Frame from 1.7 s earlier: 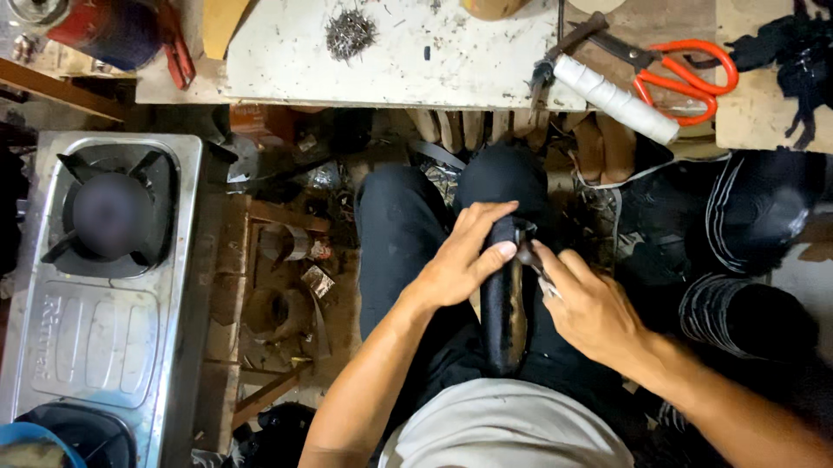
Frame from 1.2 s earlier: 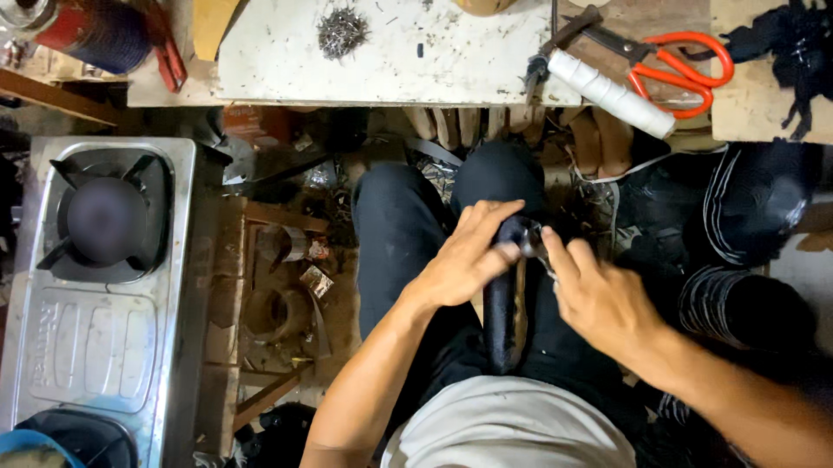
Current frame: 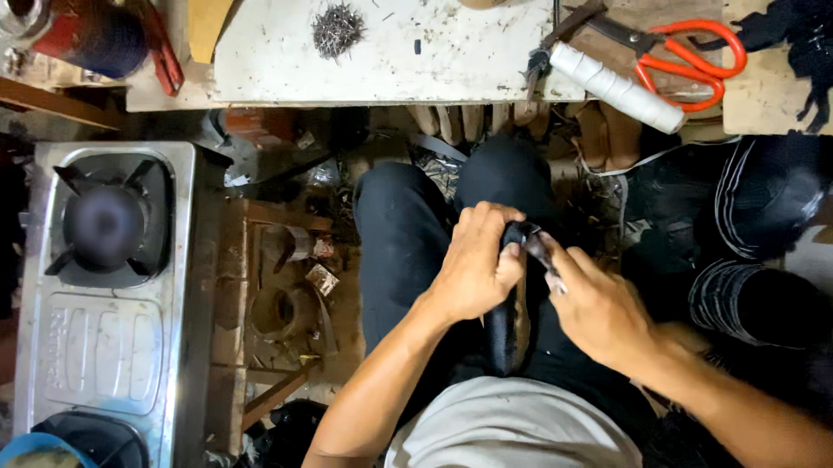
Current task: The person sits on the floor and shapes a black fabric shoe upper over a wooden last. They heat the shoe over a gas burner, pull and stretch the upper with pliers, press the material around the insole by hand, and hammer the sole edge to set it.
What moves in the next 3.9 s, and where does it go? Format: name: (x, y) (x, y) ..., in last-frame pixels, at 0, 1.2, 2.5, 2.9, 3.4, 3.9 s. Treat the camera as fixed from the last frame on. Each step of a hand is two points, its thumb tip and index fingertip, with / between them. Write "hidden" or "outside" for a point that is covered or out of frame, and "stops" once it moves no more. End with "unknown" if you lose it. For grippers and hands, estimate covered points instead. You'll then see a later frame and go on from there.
black fabric shoe on a wooden last: (508, 302) (506, 314) (498, 299) (494, 297) (492, 300) (432, 267)
white-handled pliers: (549, 269) (538, 291) (524, 291) (521, 284) (513, 262) (493, 277)
left hand: (514, 253)/(520, 217) (495, 268)/(511, 234) (466, 220)/(496, 216) (460, 214)/(490, 212) (453, 217)/(484, 215) (399, 241)/(417, 214)
right hand: (553, 285)/(546, 238) (543, 310)/(538, 254) (522, 303)/(537, 290) (519, 297)/(537, 295) (516, 284)/(538, 285) (491, 293)/(488, 296)

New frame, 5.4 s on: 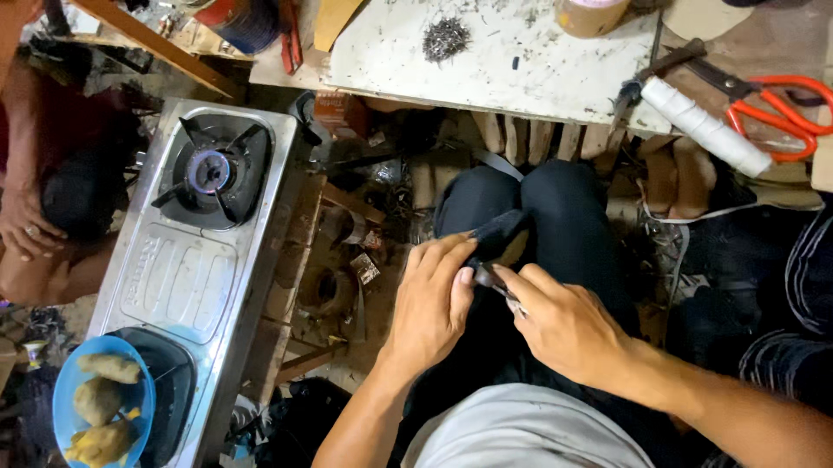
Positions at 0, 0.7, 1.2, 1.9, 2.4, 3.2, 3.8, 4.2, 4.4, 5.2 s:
black fabric shoe on a wooden last: (479, 250) (492, 260) (502, 228) (531, 207) (534, 209) (533, 212) (535, 211) (535, 205) (537, 206) (536, 212)
white-handled pliers: (506, 292) (507, 320) (582, 386) (599, 365) stops
hammer with white wrapped handle: (682, 112) (682, 112) (682, 112) (682, 112) (667, 123) (527, 264) (527, 248) (538, 284) (556, 289) (543, 265)
left hand: (469, 273)/(472, 241) (475, 290)/(479, 262) (421, 237)/(436, 219) (482, 250)/(473, 203) (485, 254)/(474, 210) (489, 256)/(464, 203) (485, 251)/(462, 199) (482, 245)/(463, 197) (485, 247)/(462, 196) (487, 258)/(463, 205)
right hand: (512, 309)/(500, 273) (509, 336)/(507, 299) (572, 396)/(560, 354) (628, 222)/(641, 188) (667, 165)/(691, 133) (515, 294)/(515, 252) (514, 272)/(513, 252) (507, 280)/(512, 242) (510, 290)/(512, 266) (531, 279)/(531, 255)

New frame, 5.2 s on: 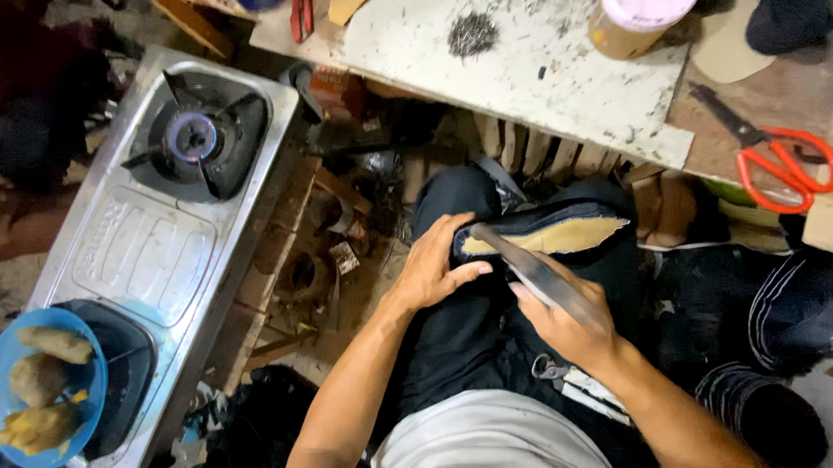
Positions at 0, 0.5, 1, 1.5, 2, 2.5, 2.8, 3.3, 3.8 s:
black fabric shoe on a wooden last: (543, 231) (542, 232) (545, 236) (543, 235) (538, 227) (539, 235) (537, 239) (537, 231) (560, 283)
hammer with white wrapped handle: (544, 286) (628, 283) (709, 298) (758, 300) (621, 295) outside (671, 281) (655, 282) (690, 300)
left hand: (487, 271)/(468, 213) (483, 263)/(501, 210) (512, 244)/(528, 205) (508, 242)/(526, 200) (508, 233)/(524, 195) (507, 240)/(523, 199) (508, 243)/(526, 204) (511, 235)/(525, 200) (526, 311)/(524, 249)
right hand: (530, 299)/(533, 274) (609, 310)/(614, 302) (659, 300)/(677, 271) (654, 277)/(664, 266) (604, 318)/(614, 298) (808, 370)/(793, 321) (651, 300)/(661, 280) (631, 293)/(644, 281) (653, 309)/(671, 272)

